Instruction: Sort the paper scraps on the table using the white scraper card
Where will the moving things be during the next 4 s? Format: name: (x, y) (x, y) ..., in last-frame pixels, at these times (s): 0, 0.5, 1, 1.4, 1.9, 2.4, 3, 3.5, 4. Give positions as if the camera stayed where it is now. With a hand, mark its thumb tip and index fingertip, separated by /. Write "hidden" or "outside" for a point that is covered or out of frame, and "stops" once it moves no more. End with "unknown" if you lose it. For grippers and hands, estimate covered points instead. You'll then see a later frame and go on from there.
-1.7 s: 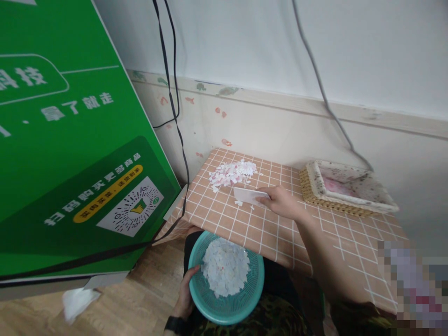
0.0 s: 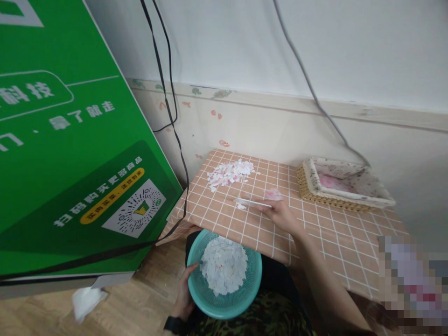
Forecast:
white scraper card: (253, 203) (260, 214) (257, 214) (257, 239) (220, 233) (237, 188) (276, 179) (261, 168) (260, 170)
teal plastic colander: (224, 274) (224, 273) (226, 277) (226, 276) (225, 278) (225, 277) (226, 276) (225, 268) (228, 266)
small bunch of paper scraps: (241, 207) (244, 217) (245, 218) (244, 241) hidden hidden hidden hidden hidden
right hand: (261, 207)/(255, 206) (271, 219)/(262, 214) (269, 220)/(258, 214) (268, 244)/(255, 239) (238, 244)/(223, 233) (248, 209)/(241, 194) (282, 187)/(280, 186) (269, 171)/(266, 171) (269, 169)/(267, 171)

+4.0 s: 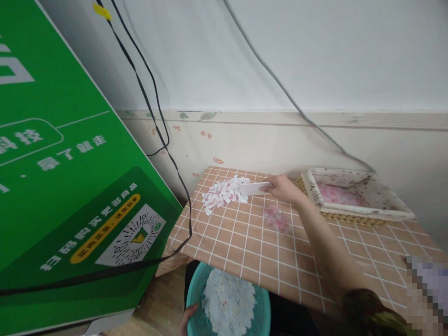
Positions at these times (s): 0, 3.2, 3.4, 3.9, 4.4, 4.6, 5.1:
white scraper card: (255, 189) (259, 200) (259, 196) (258, 200) (253, 203) (255, 201) (259, 198)
teal plastic colander: (228, 307) (228, 317) stops
small bunch of paper scraps: (243, 198) (240, 216) stops
right hand: (263, 187)/(262, 188) (266, 200)/(269, 201) (266, 198)/(269, 200) (266, 199)/(269, 201) (260, 203)/(260, 203) (261, 202)/(263, 204) (266, 198)/(270, 200)

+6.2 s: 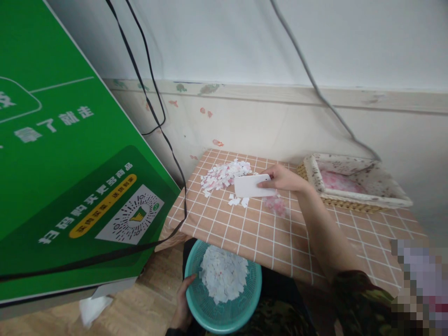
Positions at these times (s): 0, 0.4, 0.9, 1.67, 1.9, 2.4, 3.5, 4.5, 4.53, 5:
white scraper card: (254, 186) (255, 181) (255, 192) (253, 191) (258, 183) (241, 188) (258, 181) (257, 180) (257, 180) (255, 188)
right hand: (259, 187)/(261, 188) (263, 184)/(268, 186) (262, 193)/(268, 195) (261, 190)/(265, 192) (263, 185)/(268, 187) (251, 189)/(253, 190) (265, 181)/(271, 185) (265, 181)/(270, 185) (265, 181)/(270, 185) (262, 191)/(264, 196)

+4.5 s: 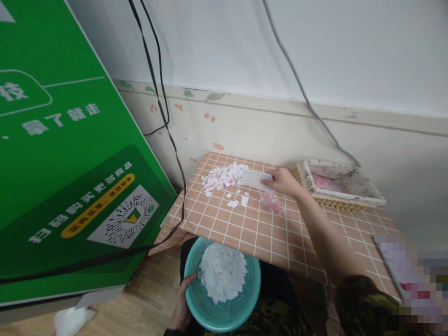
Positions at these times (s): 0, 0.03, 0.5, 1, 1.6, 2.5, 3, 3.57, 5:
white scraper card: (258, 180) (258, 180) (256, 187) (255, 198) (246, 200) (244, 209) (254, 225) (252, 213) (246, 218)
teal plastic colander: (222, 284) (222, 284) (222, 284) (222, 284) (224, 286) (222, 292) (222, 291) (221, 293) (217, 293)
small bunch of paper scraps: (238, 201) (238, 201) (238, 201) (238, 201) (237, 203) (232, 211) (231, 219) (231, 221) (228, 215)
left hand: (196, 275)/(202, 272) (196, 274)/(202, 272) (196, 274)/(201, 273) (196, 275)/(202, 273) (198, 277)/(202, 274) (193, 288)/(198, 284) (189, 283)/(196, 279) (189, 283)/(194, 281) (184, 272)/(187, 274)
right hand: (265, 181)/(269, 185) (265, 181)/(269, 185) (263, 189)/(264, 194) (260, 206)/(257, 207) (253, 209)/(247, 206) (254, 215)/(246, 208) (264, 233)/(255, 226) (260, 217)/(258, 220) (257, 226)/(248, 219)

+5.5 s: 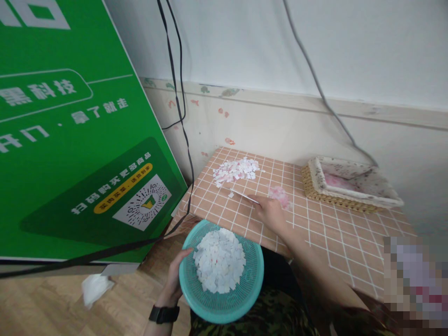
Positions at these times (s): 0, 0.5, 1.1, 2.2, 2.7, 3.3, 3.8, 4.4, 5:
white scraper card: (244, 196) (249, 218) (264, 168) (267, 170) (265, 174) (271, 174) (270, 174) (263, 176) (272, 176)
teal plastic colander: (221, 271) (219, 271) (228, 269) (228, 267) stops
left hand: (194, 250)/(195, 251) (192, 252)/(194, 253) (204, 255)/(207, 257) (204, 253)/(207, 252) (204, 253)/(208, 254) (205, 252)/(209, 254) (207, 249)/(209, 246) stops
right hand: (256, 204)/(248, 197) (260, 222)/(250, 218) (274, 169)/(273, 171) (275, 171)/(278, 175) (272, 174)/(277, 177) (277, 174)/(283, 177) (276, 175)/(282, 178) (273, 177)/(276, 180) (279, 177)/(284, 181)

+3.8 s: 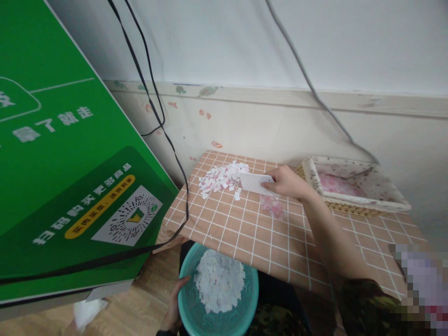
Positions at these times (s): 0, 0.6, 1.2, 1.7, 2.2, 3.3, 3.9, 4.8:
white scraper card: (258, 184) (250, 187) (260, 186) (254, 186) (246, 190) (238, 203) (233, 197) (238, 235)
teal plastic colander: (218, 292) (218, 292) (218, 292) (218, 292) (219, 290) (205, 304) (203, 308) (212, 310)
small bunch of paper scraps: (237, 194) (237, 194) (237, 194) (237, 194) (235, 196) (216, 219) (187, 257) (187, 257)
left hand: (191, 275)/(194, 270) (190, 276)/(193, 271) (190, 275)/(192, 271) (189, 276)/(192, 274) (191, 277)/(193, 278) (173, 282)/(180, 279) (171, 283)/(177, 282) (179, 281)/(185, 281)
right hand: (264, 185)/(271, 188) (260, 187)/(264, 191) (268, 186)/(274, 191) (261, 186)/(263, 190) (251, 197)/(252, 201) (248, 212)/(246, 215) (243, 206)/(236, 201) (253, 242)/(241, 234)

